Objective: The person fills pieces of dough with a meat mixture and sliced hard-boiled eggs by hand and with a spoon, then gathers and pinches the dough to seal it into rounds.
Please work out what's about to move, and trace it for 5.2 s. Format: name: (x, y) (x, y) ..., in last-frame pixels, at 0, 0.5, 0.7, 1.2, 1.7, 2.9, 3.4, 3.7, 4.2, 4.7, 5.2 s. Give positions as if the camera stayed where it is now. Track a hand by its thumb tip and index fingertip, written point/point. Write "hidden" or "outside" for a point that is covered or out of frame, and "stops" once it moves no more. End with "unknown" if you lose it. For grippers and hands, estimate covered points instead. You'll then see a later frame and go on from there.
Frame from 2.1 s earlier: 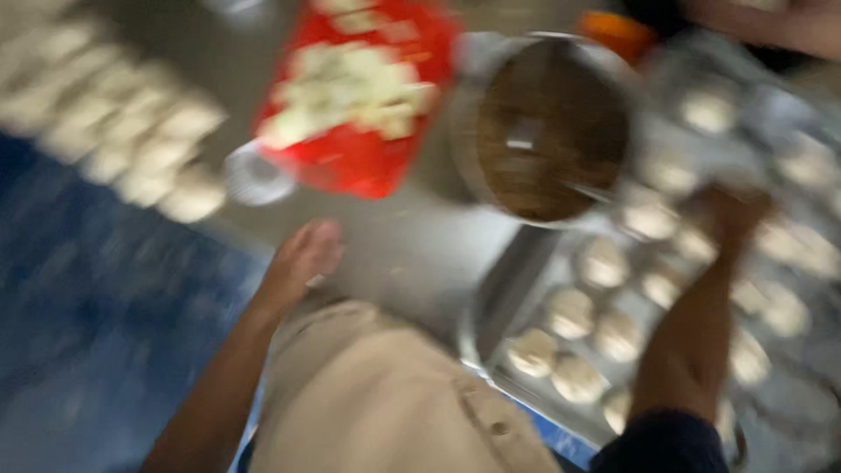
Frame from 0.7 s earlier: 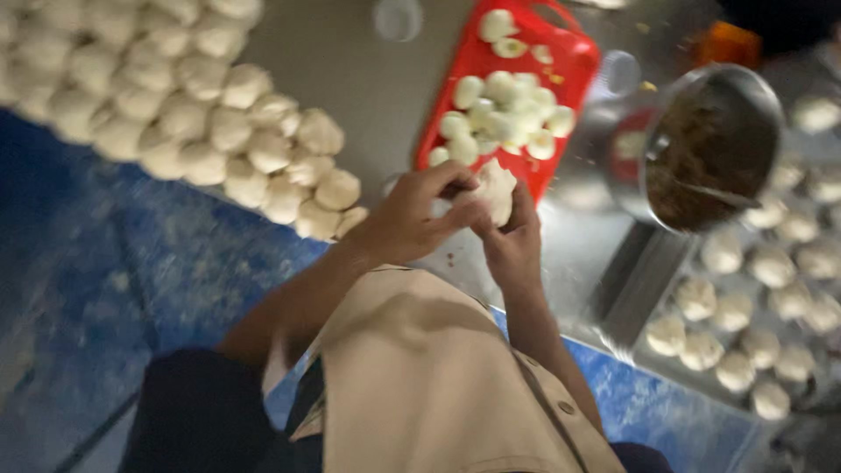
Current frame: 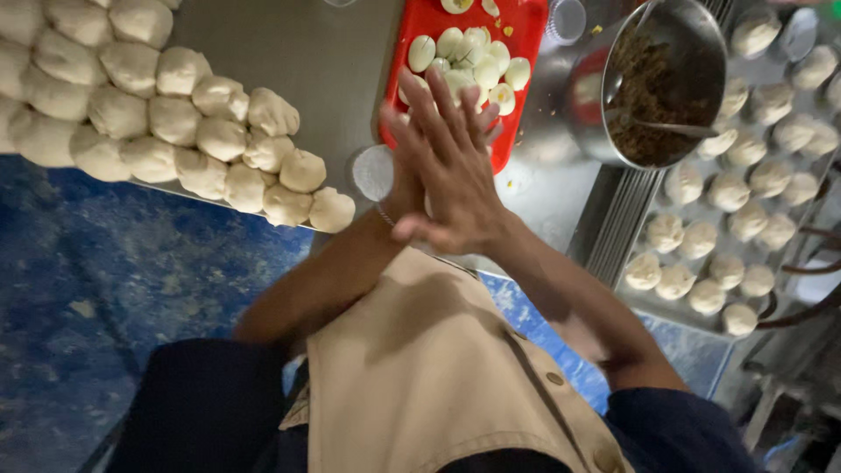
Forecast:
dough piece: (455, 167) (449, 172) (443, 191) (411, 164) hidden (439, 159) (471, 216) (469, 140) (435, 148) (432, 190) (461, 175)
left hand: (401, 204)/(420, 96) (396, 94)/(491, 110) (425, 120)/(461, 95) (384, 86)/(449, 68) (422, 110)/(430, 55) (440, 108)/(509, 46) (523, 194)/(586, 114) (436, 128)/(498, 90) (539, 141)/(535, 129) (559, 158)/(555, 149) (575, 147)/(577, 134)
right hand: (383, 223)/(395, 98) (428, 226)/(427, 118) (426, 136)/(435, 51) (400, 185)/(448, 83) (413, 120)/(439, 43) (481, 153)/(468, 138) (500, 181)/(476, 130) (545, 156)/(531, 122) (649, 180)/(659, 169) (666, 120)/(663, 123) (639, 146)/(630, 153)

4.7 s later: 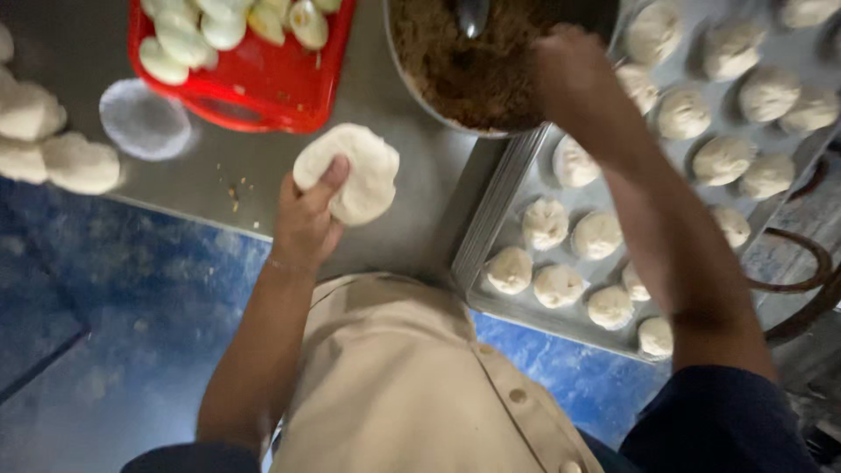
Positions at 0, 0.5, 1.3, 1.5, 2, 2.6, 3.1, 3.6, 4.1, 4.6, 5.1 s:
dough piece: (348, 172) (368, 150) (376, 153) (408, 147) (463, 126) (445, 118) (398, 134) (226, 252) (164, 256) (198, 222) (220, 204)
metal spoon: hidden hidden (513, 120) (530, 115) (527, 128) (506, 123) (548, 106) (562, 110) stops
hard-boiled egg slice: hidden hidden hidden hidden hidden hidden hidden hidden hidden (283, 143) (272, 165)
hard-boiled egg half: hidden hidden hidden hidden hidden hidden hidden (175, 113) (221, 126) (279, 144) (285, 132)
left hand: (343, 161)/(355, 144) (355, 145)/(370, 122) (351, 131)/(380, 121) (370, 120)/(410, 110) (387, 73)/(467, 68) (380, 74)/(451, 66) (346, 109)/(394, 96) (172, 254)/(215, 221) (107, 261)/(160, 224) (144, 215)/(198, 188) (179, 190)/(224, 169)
right hand: (540, 67)/(541, 72) (512, 109)/(504, 118) (539, 126)/(538, 117) (559, 132)/(559, 124) (547, 176)/(545, 147) (531, 192)/(529, 170) (564, 167)/(567, 151) (327, 168)/(309, 143) (249, 136)/(213, 119) (295, 146)/(284, 122) (279, 173)/(279, 155)

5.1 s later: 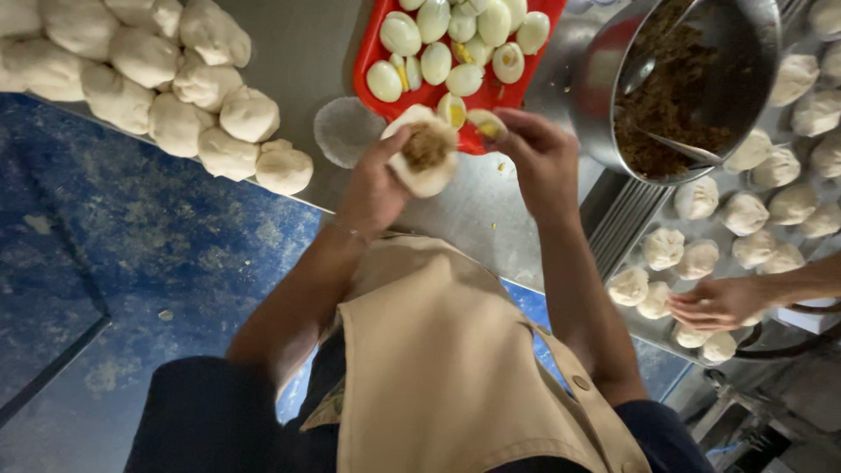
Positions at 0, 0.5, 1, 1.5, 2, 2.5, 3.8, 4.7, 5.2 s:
dough piece: (423, 150) (475, 163) (478, 171) (479, 164) (499, 175) (562, 183) (693, 214) (693, 211) (708, 191)
hard-boiled egg slice: (488, 125) (483, 157) (485, 164) (485, 155) (511, 178) (580, 185) (714, 228) hidden hidden
left hand: (401, 127)/(430, 119) (483, 163)/(485, 135) (482, 166)/(491, 138) (485, 164)/(488, 131) (509, 178)/(510, 140) (577, 184)/(590, 150) (716, 231)/(731, 177) (701, 220)/(726, 169) (708, 189)/(758, 154)
right hand: (497, 134)/(494, 118) (493, 201)/(483, 179) (525, 173)/(532, 146) (493, 198)/(496, 167) (505, 229)/(539, 165) (556, 249)/(619, 187) (701, 240)/(727, 225) (700, 234)/(726, 210) (707, 216)/(754, 203)

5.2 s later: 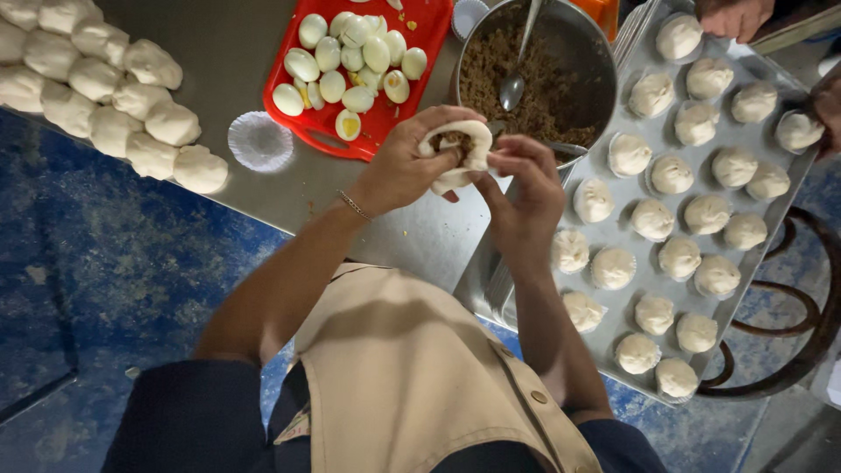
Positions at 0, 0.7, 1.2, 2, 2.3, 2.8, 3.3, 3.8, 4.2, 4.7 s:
dough piece: (459, 154) (462, 145) (451, 138) (461, 127) (464, 126) (463, 120) (468, 127) (478, 103) (494, 105) (492, 95)
left hand: (462, 154)/(482, 119) (451, 122)/(477, 112) (461, 133)/(461, 111) (447, 86)/(471, 101) (438, 104)/(465, 86) (431, 74)/(467, 87) (445, 77)/(489, 109) (458, 45)/(494, 78) (492, 57)/(520, 84) (453, 68)/(504, 92)
right hand: (474, 179)/(490, 155) (474, 173)/(487, 154) (465, 170)/(482, 141) (475, 154)/(485, 138) (492, 145)/(513, 105) (479, 143)/(496, 120) (484, 152)/(500, 130) (484, 135)/(509, 111) (493, 135)/(526, 100) (507, 94)/(525, 84)

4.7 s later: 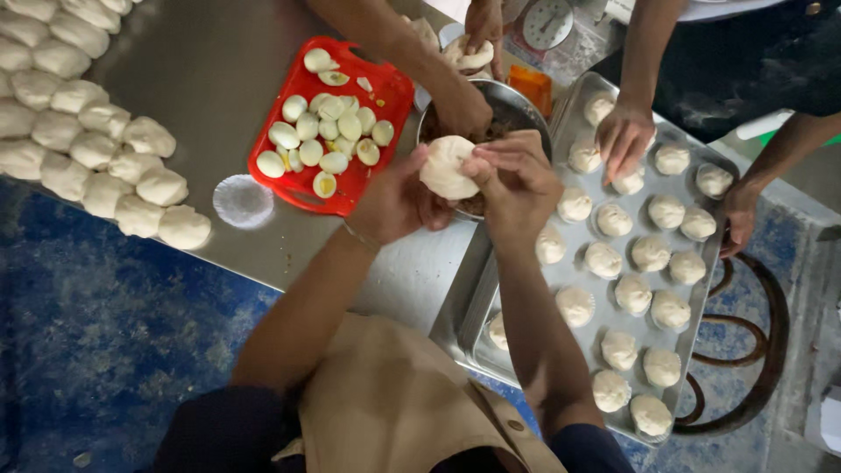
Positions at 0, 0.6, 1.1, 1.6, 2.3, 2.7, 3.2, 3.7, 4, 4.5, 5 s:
dough piece: (451, 167) (425, 181) (416, 197) (413, 191) (411, 196) (407, 200) (403, 204) (403, 217) (399, 215) (399, 211) (388, 211)
left hand: (417, 148)/(461, 164) (407, 127)/(433, 145) (412, 149)/(437, 167) (402, 165)/(435, 161) (378, 169)/(416, 164) (378, 150)/(432, 177) (385, 166)/(422, 171) (396, 185)/(435, 183) (386, 156)/(420, 191) (381, 158)/(422, 203) (376, 155)/(417, 206)
right hand: (462, 165)/(475, 158) (453, 202)/(459, 173) (441, 209)/(446, 186) (435, 221)/(441, 199) (427, 210)/(439, 186) (416, 222)/(423, 181) (410, 221)/(411, 192) (413, 226)/(420, 192) (411, 230)/(414, 200) (409, 218)/(414, 178) (391, 271)/(396, 194)

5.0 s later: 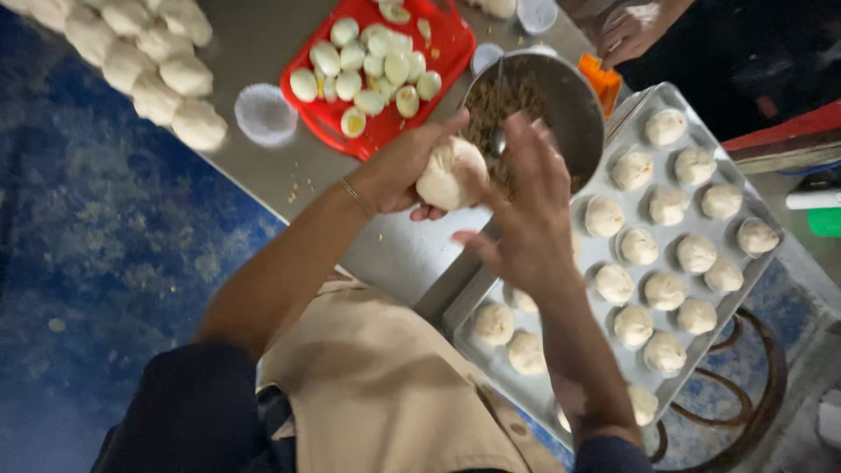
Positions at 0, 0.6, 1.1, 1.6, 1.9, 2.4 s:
dough piece: (449, 173) (351, 204) (321, 165) (368, 213) (445, 310) (466, 286)
white paper liner: (265, 114) (265, 114) (290, 147) (374, 190) (460, 296) (479, 276)
left hand: (458, 110)/(480, 177) (323, 173)/(333, 162) (222, 191)/(256, 192) (369, 191)/(397, 211) (451, 282)/(473, 309) (401, 235)/(408, 232)
right hand: (443, 236)/(473, 158) (347, 229)/(343, 194) (317, 178)/(323, 148) (338, 248)/(391, 179) (430, 339)/(480, 262) (454, 313)/(485, 249)

